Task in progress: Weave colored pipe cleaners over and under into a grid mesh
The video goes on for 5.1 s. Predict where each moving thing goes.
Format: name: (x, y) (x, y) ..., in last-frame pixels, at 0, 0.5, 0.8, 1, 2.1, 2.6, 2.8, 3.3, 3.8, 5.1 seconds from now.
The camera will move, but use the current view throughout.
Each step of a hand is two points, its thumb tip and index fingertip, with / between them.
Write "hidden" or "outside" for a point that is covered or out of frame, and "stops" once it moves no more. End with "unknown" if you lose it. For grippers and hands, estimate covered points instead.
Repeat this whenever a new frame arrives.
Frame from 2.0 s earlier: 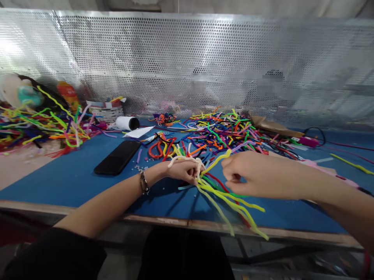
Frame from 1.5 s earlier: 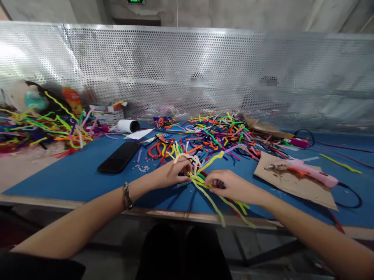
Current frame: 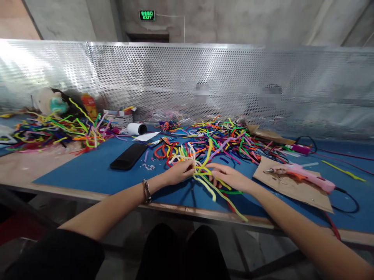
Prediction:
woven pipe cleaner mesh: (196, 170) (194, 171) (192, 170) (190, 169) (192, 171) (193, 170) (192, 167) (191, 168) (192, 168) (194, 177)
left hand: (195, 170)/(191, 173) (191, 167)/(192, 172) (191, 165)/(191, 172) (190, 170)/(189, 175) (192, 168)/(189, 174) (189, 167)/(190, 173) (188, 159)/(190, 166) (188, 146)/(190, 151) (190, 143)/(193, 145) (184, 172)/(189, 166)
right hand: (209, 173)/(202, 173) (204, 184)/(195, 187) (198, 197)/(190, 177) (196, 198)/(189, 176) (196, 198)/(190, 181) (196, 197)/(192, 180) (196, 196)/(191, 180) (197, 197)/(192, 179) (197, 196)/(191, 179) (217, 182)/(208, 171)

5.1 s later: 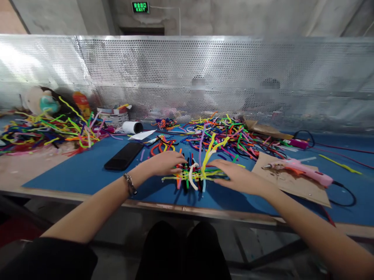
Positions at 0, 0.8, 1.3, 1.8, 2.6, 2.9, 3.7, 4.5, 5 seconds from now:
black pipe cleaner: hidden hidden hidden hidden (163, 137) (171, 128) (203, 112) (240, 187) (228, 179)
right hand: (215, 180)/(206, 169) (205, 180)/(198, 177) (206, 183)/(201, 178) (206, 183)/(200, 178) (208, 182)/(201, 177) (207, 183)/(200, 176) (230, 172)/(229, 158) unknown

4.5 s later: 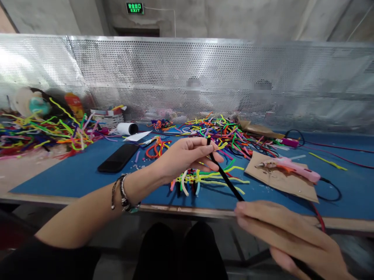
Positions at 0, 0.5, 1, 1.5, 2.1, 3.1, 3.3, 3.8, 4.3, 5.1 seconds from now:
black pipe cleaner: (230, 185) (221, 178) (215, 174) (215, 167) (213, 164) (208, 175) hidden hidden hidden hidden
left hand: (215, 149)/(215, 154) (189, 154)/(191, 157) (187, 164)/(186, 160) (187, 180)/(188, 177) (186, 178)/(190, 163) (195, 178)/(195, 169) (195, 178)/(195, 170) (195, 179)/(197, 168) (194, 182)/(200, 169) (194, 183)/(201, 168)

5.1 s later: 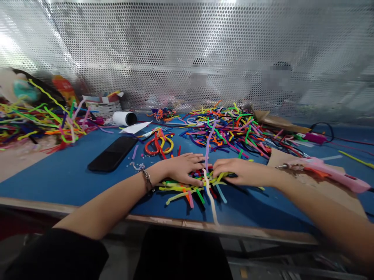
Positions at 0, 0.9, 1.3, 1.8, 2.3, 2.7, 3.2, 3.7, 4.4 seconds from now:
left hand: (201, 187)/(210, 168) (204, 170)/(202, 169) (198, 174)/(201, 171) (200, 179)/(208, 171) (200, 179)/(209, 170) (198, 179)/(207, 170) (199, 180)/(207, 169) (200, 181)/(211, 173) (199, 181)/(208, 177)
right hand: (222, 179)/(214, 185) (218, 181)/(210, 183) (217, 181)/(209, 183) (218, 181)/(211, 184) (218, 180)/(210, 183) (216, 181)/(209, 174) (215, 181)/(208, 173) (214, 182)/(208, 176) (215, 181)/(210, 174)

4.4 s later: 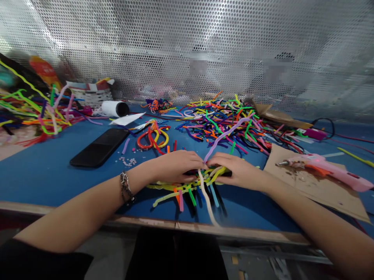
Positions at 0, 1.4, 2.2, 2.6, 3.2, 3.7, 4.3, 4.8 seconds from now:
right hand: (213, 178)/(207, 171) (215, 179)/(212, 183) (215, 181)/(209, 182) (211, 180)/(204, 181) (211, 180)/(205, 180) (210, 178)/(205, 181) (213, 176)/(209, 180) (218, 178)/(210, 183)

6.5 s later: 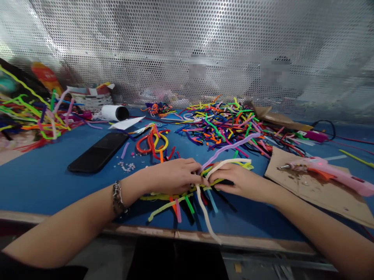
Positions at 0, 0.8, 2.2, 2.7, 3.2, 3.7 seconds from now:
right hand: (213, 186)/(209, 187) (220, 192)/(209, 188) (242, 169)/(243, 178) (223, 178)/(212, 176) (213, 181)/(207, 184) (214, 178)/(211, 182)

